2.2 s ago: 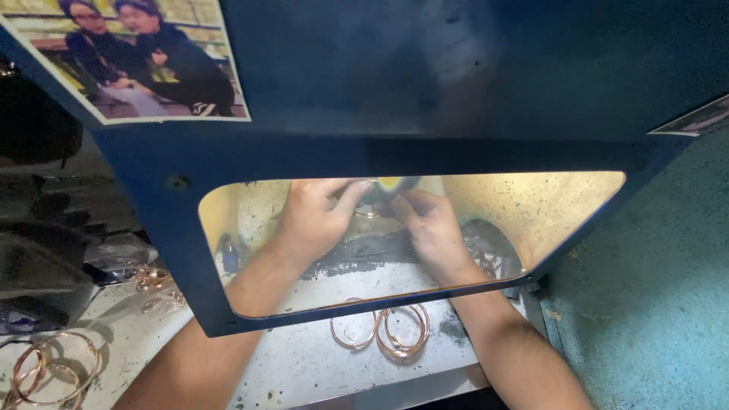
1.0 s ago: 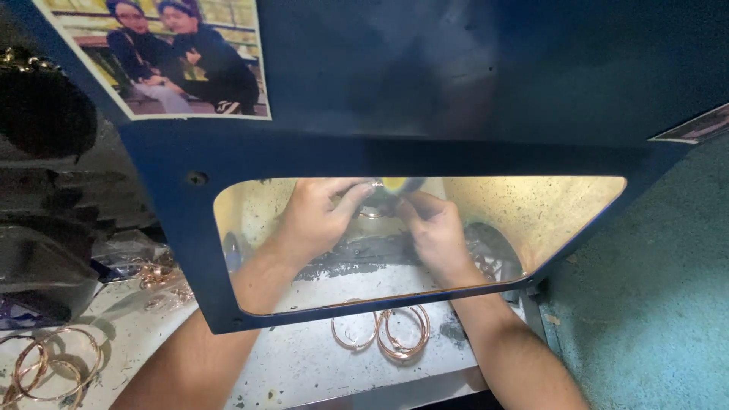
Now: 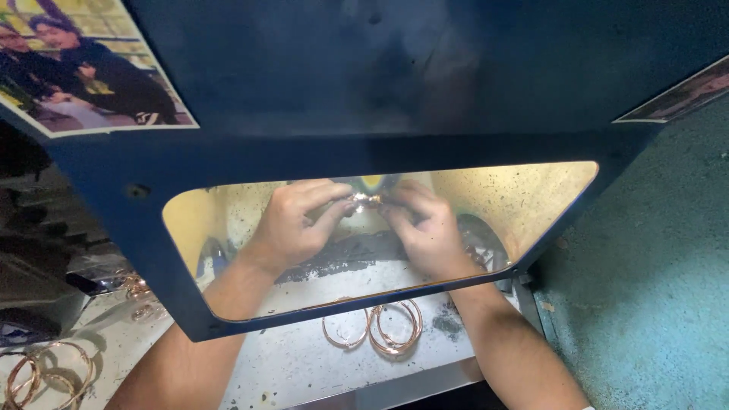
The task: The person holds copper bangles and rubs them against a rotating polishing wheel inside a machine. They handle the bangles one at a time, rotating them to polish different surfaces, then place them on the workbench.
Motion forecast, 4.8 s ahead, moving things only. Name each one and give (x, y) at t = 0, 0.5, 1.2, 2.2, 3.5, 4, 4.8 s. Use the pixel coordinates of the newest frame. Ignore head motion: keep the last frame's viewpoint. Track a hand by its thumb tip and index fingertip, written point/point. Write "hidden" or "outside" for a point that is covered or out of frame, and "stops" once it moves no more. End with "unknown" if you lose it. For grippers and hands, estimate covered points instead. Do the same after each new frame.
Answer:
left hand: (355, 204)/(364, 198) (351, 186)/(359, 181) (348, 198)/(357, 187) (348, 183)/(349, 177) (359, 213)/(352, 186) (359, 208)/(359, 191) (358, 214)/(354, 196)
right hand: (382, 202)/(376, 194) (367, 193)/(358, 196) (374, 196)/(367, 197) (373, 191)/(361, 198) (374, 208)/(369, 203) (381, 205)/(376, 197) (371, 207)/(371, 208)

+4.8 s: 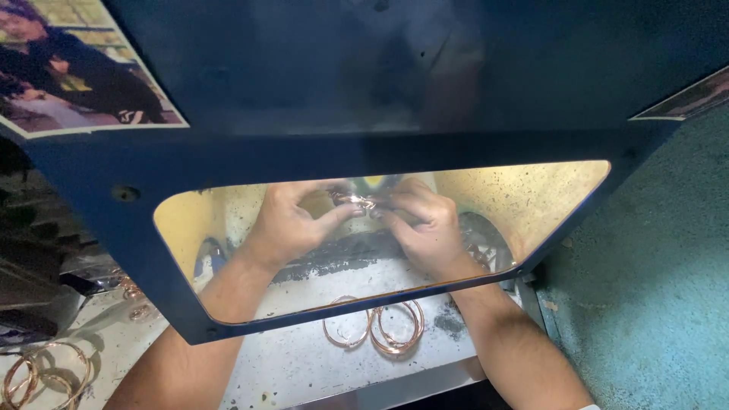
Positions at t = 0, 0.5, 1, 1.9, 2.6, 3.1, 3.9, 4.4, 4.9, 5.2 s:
copper bangle with ornament: (361, 203) (362, 207) (357, 202) (358, 197) (279, 360) outside (33, 393) hidden hidden hidden
thin copper bangle: (346, 326) (346, 326) (346, 326) (346, 326) (346, 326) (346, 326) outside outside outside outside
left hand: (359, 213)/(355, 194) (366, 212)/(369, 199) (353, 215)/(356, 195) (355, 195)/(362, 190) (303, 357)/(299, 349) outside outside outside outside outside
right hand: (373, 205)/(372, 206) (371, 206)/(372, 198) (370, 206)/(371, 197) (369, 191)/(363, 202) (357, 246)/(350, 235) (349, 248)/(342, 245) (361, 237)/(352, 233) (370, 234)/(359, 223) (372, 220)/(365, 212) (375, 215)/(372, 210)

